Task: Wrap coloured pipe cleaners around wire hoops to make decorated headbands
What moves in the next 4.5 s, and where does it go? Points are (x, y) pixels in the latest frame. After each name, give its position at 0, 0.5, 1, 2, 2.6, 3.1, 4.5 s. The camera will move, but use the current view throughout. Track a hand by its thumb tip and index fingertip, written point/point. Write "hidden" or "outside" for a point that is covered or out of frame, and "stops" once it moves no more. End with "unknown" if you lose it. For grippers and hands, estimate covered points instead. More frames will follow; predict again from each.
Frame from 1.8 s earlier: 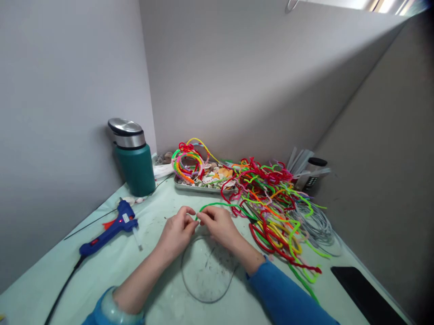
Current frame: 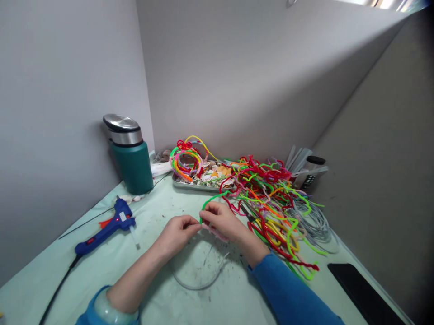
grey headband hoop with pink wrapping: (198, 288) (199, 281) (200, 273) (188, 262) (185, 258) (191, 274) (200, 277)
green pipe cleaner: (216, 197) (218, 200) (219, 200) (228, 191) (198, 182) (233, 196) (249, 224)
left hand: (203, 225)/(200, 233) (202, 225)/(203, 230) (201, 223)/(207, 223) (188, 206)/(188, 210) (191, 210)/(187, 216) (197, 216)/(192, 222) (198, 220)/(199, 222)
right hand: (201, 214)/(205, 219) (200, 218)/(206, 221) (201, 210)/(202, 217) (206, 211)/(201, 215) (197, 219)/(194, 214) (197, 222)/(195, 215) (198, 215)/(199, 215)

